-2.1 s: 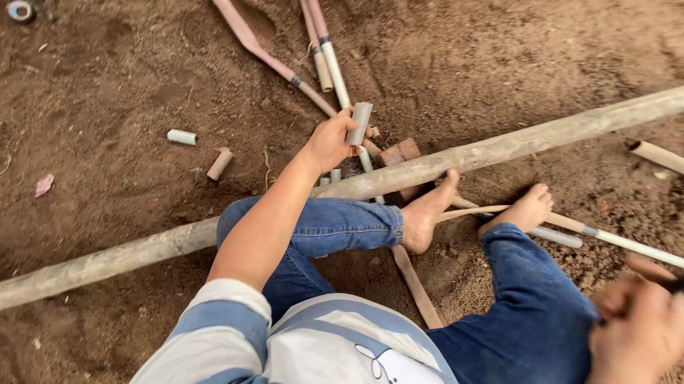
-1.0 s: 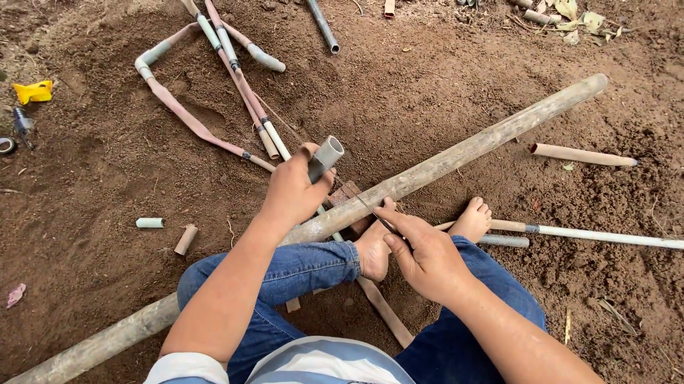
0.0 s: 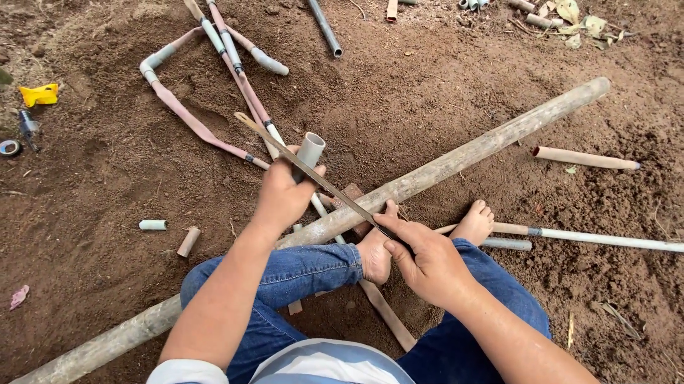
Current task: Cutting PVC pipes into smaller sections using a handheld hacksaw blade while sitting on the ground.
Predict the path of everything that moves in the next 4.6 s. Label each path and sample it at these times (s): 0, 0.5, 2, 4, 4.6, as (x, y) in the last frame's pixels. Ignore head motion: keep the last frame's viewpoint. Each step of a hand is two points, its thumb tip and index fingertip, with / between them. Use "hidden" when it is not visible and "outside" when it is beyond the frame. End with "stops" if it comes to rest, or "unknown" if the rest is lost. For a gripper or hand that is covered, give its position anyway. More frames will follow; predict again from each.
short grey PVC pipe piece: (308, 156) (315, 170) hidden (244, 196) (256, 237)
hacksaw blade with black taped handle: (315, 177) (315, 178) hidden (532, 358) (536, 330)
left hand: (327, 184)/(322, 163) (326, 185)/(323, 184) (361, 206)/(372, 206) (255, 199)/(244, 201) (248, 227)/(247, 231)
right hand: (389, 243)/(379, 217) (387, 243)/(376, 217) (431, 172)/(434, 171) outside (581, 382)/outside

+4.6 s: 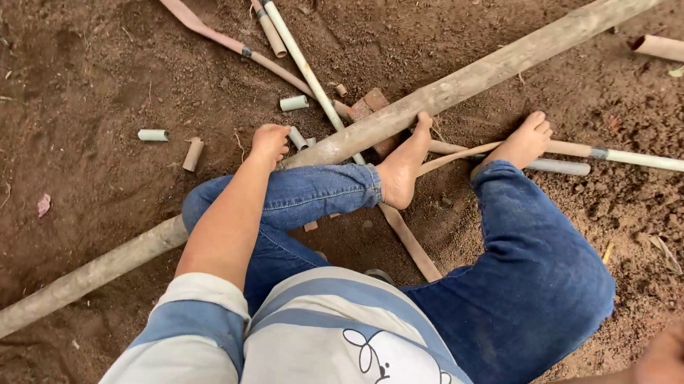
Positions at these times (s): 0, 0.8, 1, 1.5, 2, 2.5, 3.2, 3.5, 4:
short grey PVC pipe piece: (297, 138) (308, 139) stops
hacksaw blade with black taped handle: (638, 257) outside outside outside outside outside (657, 246) (660, 255) outside
long taped white and pink pipe with elbow fitting: (305, 69) (305, 69) (305, 69) (305, 69) (318, 70) (240, 15) (15, 84) outside (125, 166)
left hand: (286, 128)/(286, 132) (295, 107)/(294, 104) (413, 169)/(428, 128) (330, 120)/(324, 125) (354, 126)/(345, 132) (271, 59)/(267, 64) outside outside/(2, 109) (119, 124)/(138, 120)
right hand: (683, 319)/outside outside/(667, 193) outside/(661, 183) outside/(663, 195) (679, 235)/(634, 207) outside/(659, 217) outside/(667, 212) outside/(675, 215) outside

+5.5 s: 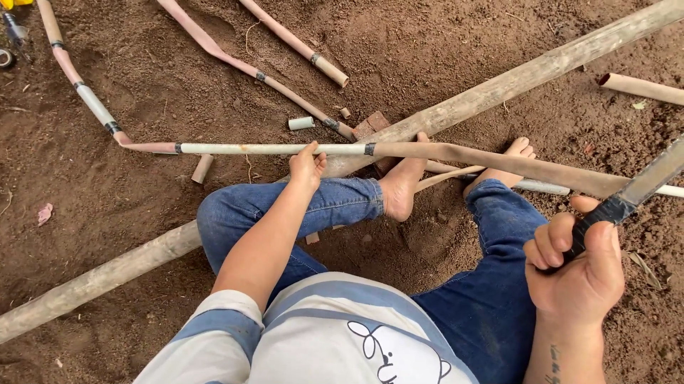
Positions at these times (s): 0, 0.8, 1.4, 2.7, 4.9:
hacksaw blade with black taped handle: (648, 181) outside (658, 42) (565, 24) hidden
long taped white and pink pipe with elbow fitting: (273, 149) (273, 140) (304, 158) (282, 134) (250, 146)
left hand: (313, 143)/(316, 146) (358, 140)/(352, 130) (463, 124)/(478, 133) (358, 93)/(335, 103) (252, 156)/(253, 158)
right hand: (605, 223)/(585, 204) (604, 235)/(585, 211) (547, 192)/(530, 169) (516, 201)/(508, 168) unknown

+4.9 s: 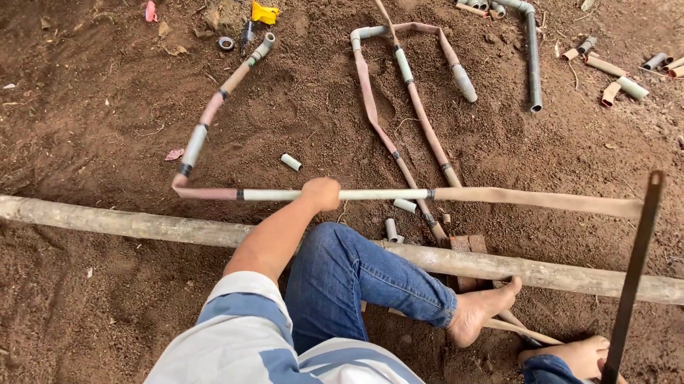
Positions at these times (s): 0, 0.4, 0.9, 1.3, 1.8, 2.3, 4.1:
hacksaw blade with black taped handle: hidden (554, 292) (520, 275) (525, 281) (499, 282) (499, 274) (496, 301)
long taped white and pink pipe with elbow fitting: (336, 194) (333, 199) (299, 193) (318, 210) (364, 227) (386, 218) (292, 198)
left hand: (333, 202)/(331, 204) (342, 206)/(343, 204) (327, 217)/(330, 198) (361, 230)/(358, 214) (432, 243)/(429, 228) (416, 240)/(413, 227) (542, 293)/(549, 294)

